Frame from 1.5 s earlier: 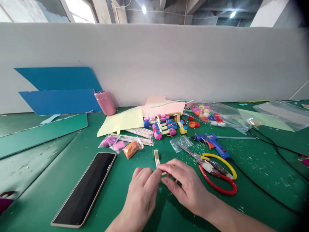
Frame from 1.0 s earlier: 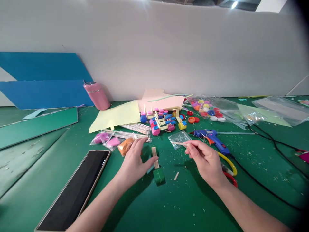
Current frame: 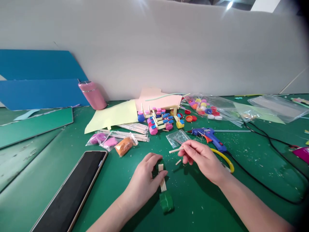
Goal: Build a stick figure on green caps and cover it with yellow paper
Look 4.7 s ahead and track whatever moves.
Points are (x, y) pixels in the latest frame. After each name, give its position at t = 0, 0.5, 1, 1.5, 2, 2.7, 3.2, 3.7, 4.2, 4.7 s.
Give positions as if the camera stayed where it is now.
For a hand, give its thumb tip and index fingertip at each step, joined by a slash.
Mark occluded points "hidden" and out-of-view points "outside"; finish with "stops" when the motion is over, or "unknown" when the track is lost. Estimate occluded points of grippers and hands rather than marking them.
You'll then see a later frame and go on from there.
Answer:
wooden stick frame on green caps: (163, 185) (165, 182) (165, 182) (165, 182) (162, 172) (163, 172) stops
short wooden stick: (177, 150) (177, 150) (170, 157) (161, 164) (183, 197) (185, 200) stops
blue hot glue gun: (208, 135) (208, 135) (208, 135) (208, 135) (207, 133) (203, 135) (204, 154) (203, 163) stops
left hand: (165, 170)/(165, 160) (151, 162)/(152, 155) (161, 170)/(162, 158) (155, 169)/(163, 164) (175, 199)/(184, 193) (178, 204)/(183, 196) (179, 200)/(182, 195) (179, 201)/(182, 194) (180, 202)/(182, 197) (180, 203)/(182, 197)
right hand: (183, 146)/(180, 154) (185, 152)/(181, 152) (179, 156)/(175, 158) (184, 155)/(177, 150) (213, 143)/(212, 138) (209, 147)/(203, 145) (208, 169)/(204, 170) (210, 179)/(201, 168) (208, 179)/(202, 175) (207, 177)/(200, 170)

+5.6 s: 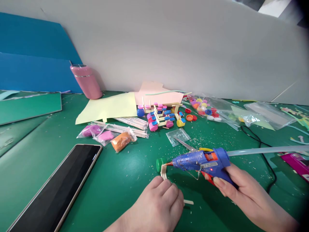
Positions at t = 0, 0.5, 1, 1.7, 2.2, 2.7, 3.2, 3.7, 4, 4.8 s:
wooden stick frame on green caps: (164, 174) (164, 174) (164, 174) (164, 174) (164, 174) (163, 174) (163, 174) (164, 179) (165, 185) (165, 185)
short wooden stick: (186, 202) (187, 202) (186, 201) (187, 201) (187, 202) (186, 201) (187, 202) (186, 203) (164, 159) (166, 162)
blue hot glue gun: (206, 162) (207, 162) (208, 162) (209, 162) (206, 160) (208, 163) (214, 145) (215, 136) (219, 137) (219, 137)
left hand: (183, 206)/(182, 199) (183, 204)/(183, 198) (182, 205)/(182, 198) (183, 204)/(183, 198) (183, 203)/(182, 197) (183, 203)/(182, 197) (181, 204)/(182, 198) (180, 208)/(185, 196) (158, 168)/(163, 163) (157, 164)/(160, 164)
right hand: (214, 179)/(204, 172) (215, 178)/(208, 176) (215, 178)/(209, 178) (217, 181)/(209, 172) (214, 176)/(213, 180) (216, 179)/(213, 180) (222, 160)/(217, 161) (219, 140)/(219, 141) (202, 148)/(196, 144) (176, 161)/(174, 167)

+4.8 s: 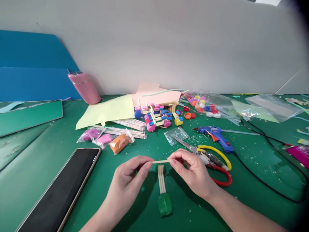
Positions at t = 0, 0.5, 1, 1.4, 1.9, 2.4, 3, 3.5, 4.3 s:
left hand: (152, 164)/(155, 164) (152, 167)/(157, 166) (153, 167)/(158, 166) (153, 167)/(157, 167) (153, 168)/(156, 164) (160, 172)/(162, 170) (162, 171)/(162, 171) (163, 171)/(162, 175) (163, 170)/(162, 174)

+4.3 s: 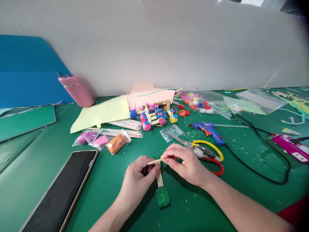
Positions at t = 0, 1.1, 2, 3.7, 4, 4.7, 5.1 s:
short wooden stick: (157, 161) (156, 161) (157, 162) (159, 170) (159, 170) (159, 170) (158, 162)
left hand: (159, 166)/(159, 170) (159, 166)/(159, 167) (160, 165)/(160, 170) (229, 231)/(221, 228) (223, 231)/outside (144, 176)/(145, 175) (149, 170)/(153, 160)

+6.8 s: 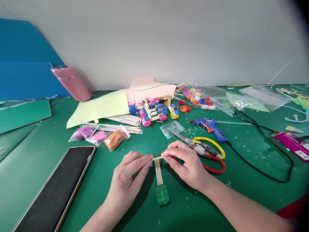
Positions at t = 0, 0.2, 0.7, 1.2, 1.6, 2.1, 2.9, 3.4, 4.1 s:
wooden stick frame on green caps: (159, 177) (159, 177) (159, 177) (159, 177) (159, 177) (159, 177) (157, 178) (154, 171) (156, 170)
short wooden stick: (157, 158) (158, 158) (158, 158) (156, 158) (156, 158) (156, 158) (156, 158) (151, 153) (152, 152)
left hand: (150, 164)/(157, 159) (150, 163)/(157, 159) (150, 164)/(155, 157) (133, 159)/(137, 153) (134, 156)/(137, 153) (134, 157)/(138, 154) (132, 157)/(137, 154) (132, 155)/(135, 154) (114, 114)/(112, 108)
right hand: (167, 159)/(160, 157) (167, 159)/(160, 157) (168, 159)/(161, 154) (187, 140)/(184, 135) (193, 136)/(190, 132) (192, 136)/(190, 132) (163, 213)/(162, 194) (161, 195)/(157, 186) (187, 170)/(180, 168)

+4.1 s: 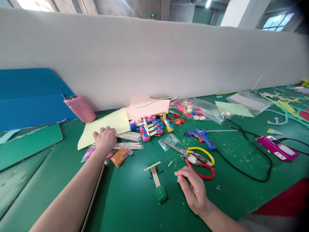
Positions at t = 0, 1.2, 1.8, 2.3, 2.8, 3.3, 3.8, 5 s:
yellow paper sheet: (106, 126) (101, 161) (104, 162) (105, 165) stops
left hand: (119, 133)/(116, 128) (109, 173)/(112, 166) (125, 171)/(123, 164) (142, 177)/(140, 168) (156, 170)/(154, 165) (156, 170)/(157, 169) (156, 169)/(155, 175) (156, 169)/(156, 175)
right hand: (181, 180)/(175, 178) (179, 177)/(173, 178) (176, 176)/(172, 179) (173, 175)/(169, 173) (163, 156)/(158, 156) (158, 163)/(158, 168) stops

